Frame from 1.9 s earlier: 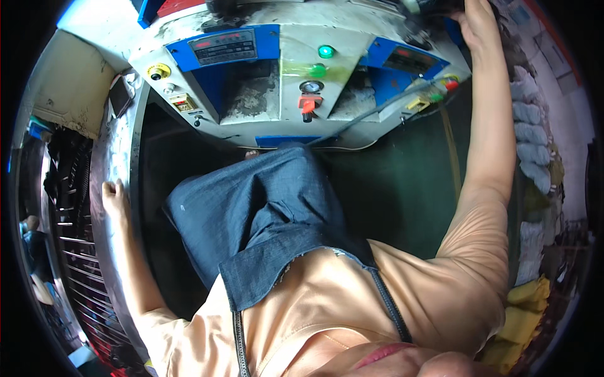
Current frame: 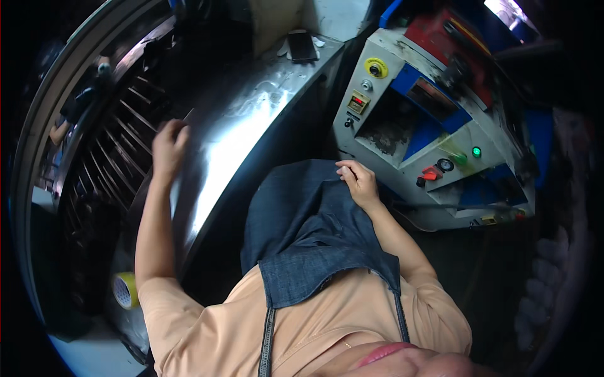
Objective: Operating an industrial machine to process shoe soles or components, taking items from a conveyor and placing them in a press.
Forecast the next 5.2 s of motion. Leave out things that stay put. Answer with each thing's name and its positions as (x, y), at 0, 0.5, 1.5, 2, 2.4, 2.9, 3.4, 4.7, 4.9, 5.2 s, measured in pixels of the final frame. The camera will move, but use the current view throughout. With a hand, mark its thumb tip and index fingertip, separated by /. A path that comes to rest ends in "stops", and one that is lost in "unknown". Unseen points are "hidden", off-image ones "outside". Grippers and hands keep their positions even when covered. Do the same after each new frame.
black leather shoe on green last: hidden hidden hidden hidden hidden hidden (100, 129) (500, 156) (543, 145) (532, 121)
left hand: (185, 129)/(181, 125) (231, 134)/(222, 133) (231, 134)/(222, 133) (230, 137)/(221, 137) (229, 135)/(220, 135) (154, 115)/(138, 116) (112, 125)/(106, 147) (399, 117)/(420, 82) (290, 108)/(284, 83) (268, 118)/(262, 95)
right hand: (348, 167)/(342, 165) (352, 167)/(347, 165) (353, 166)/(348, 165) (351, 168)/(348, 161) (360, 167)/(353, 154) (363, 166)/(358, 152) (372, 166)/(370, 154) (515, 225)/(505, 192) (555, 178)/(549, 162) (532, 119)/(538, 112)

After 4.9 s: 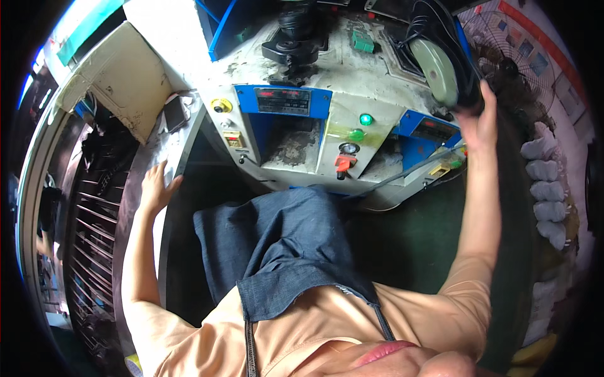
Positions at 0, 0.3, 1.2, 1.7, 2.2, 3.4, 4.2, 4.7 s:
black leather shoe on green last: (442, 57) (428, 42) (420, 47) (416, 50) hidden hidden hidden hidden
black leather shoe on green last: (297, 19) (297, 19) (297, 19) (297, 19) (295, 18) (127, 191) (90, 309) (100, 316)
left hand: (178, 180)/(165, 161) (171, 194)/(159, 177) (166, 192)/(153, 177) (168, 192)/(156, 178) (174, 191)/(162, 177) (122, 202)/(133, 180) (85, 293)/(84, 304) (134, 219)/(134, 219)
right hand: (480, 83)/(463, 71) (428, 39)/(433, 28) (491, 156)/(489, 150) (496, 159)/(494, 152) (304, 20)/(315, 3) (185, 167)/(175, 153) (272, 174)/(265, 178) (259, 174)/(251, 168)

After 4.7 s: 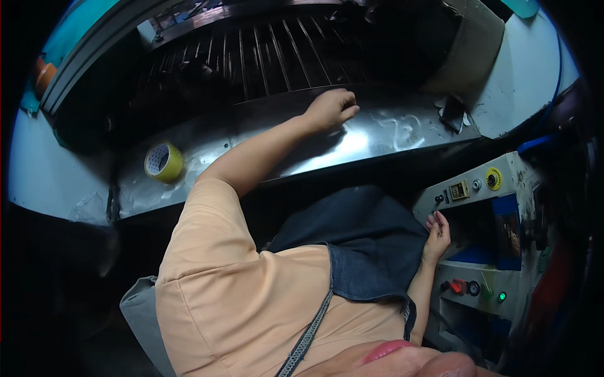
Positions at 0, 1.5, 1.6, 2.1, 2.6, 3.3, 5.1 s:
left hand: (353, 109)/(349, 107) (355, 123)/(348, 116) (356, 123)/(349, 117) (357, 124)/(350, 117) (356, 125)/(350, 118) (361, 130)/(355, 123) (372, 217)/(447, 202)
right hand: (435, 221)/(437, 211) (450, 233)/(465, 219) (455, 238)/(471, 222) (460, 253)/(476, 235) (459, 258)/(475, 241) (446, 243)/(459, 227) (477, 210)/(438, 189)

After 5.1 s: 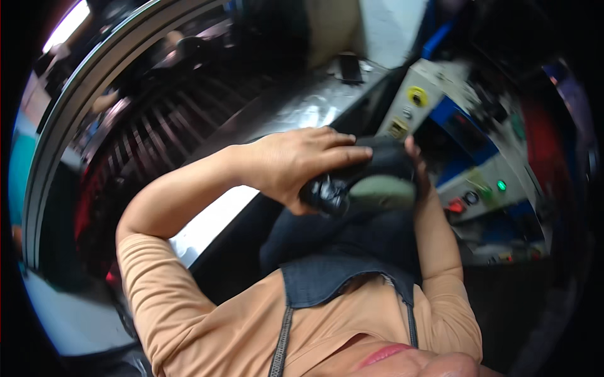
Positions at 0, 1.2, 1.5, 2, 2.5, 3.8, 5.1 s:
black leather shoe on green last: hidden hidden hidden hidden hidden (547, 155) (267, 130)
black leather shoe on green last: (363, 179) (488, 82) (486, 84) (478, 76) (478, 76) hidden hidden
left hand: (314, 207)/(369, 151) (308, 121)/(305, 108) unknown
right hand: (412, 135)/(368, 143) (485, 74)/(493, 65) (483, 79)/(492, 69) (407, 90)/(401, 81) (369, 122)/(368, 114) (546, 158)/(556, 154) (378, 162)/(352, 139)

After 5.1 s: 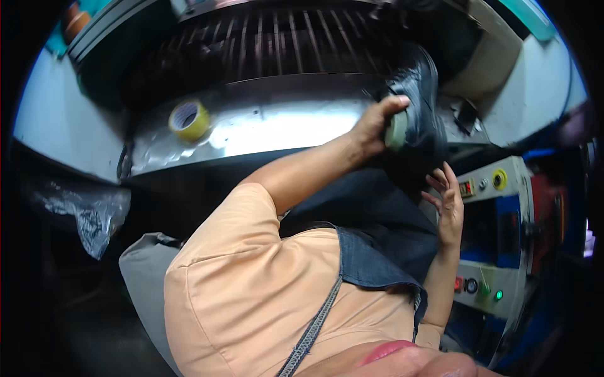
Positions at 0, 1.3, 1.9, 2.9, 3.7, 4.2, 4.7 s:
black leather shoe on green last: (415, 108) (233, 50) stops
left hand: (403, 97)/(415, 104) (388, 108)/(383, 103) (386, 106)/(382, 102) (380, 101)/(374, 95) (382, 106)/(378, 101) (388, 107)/(384, 99) (387, 106)/(382, 100)
right hand: (458, 198)/(445, 168) (443, 218)/(446, 209) (440, 218)/(444, 208) (444, 226)/(456, 217) stops

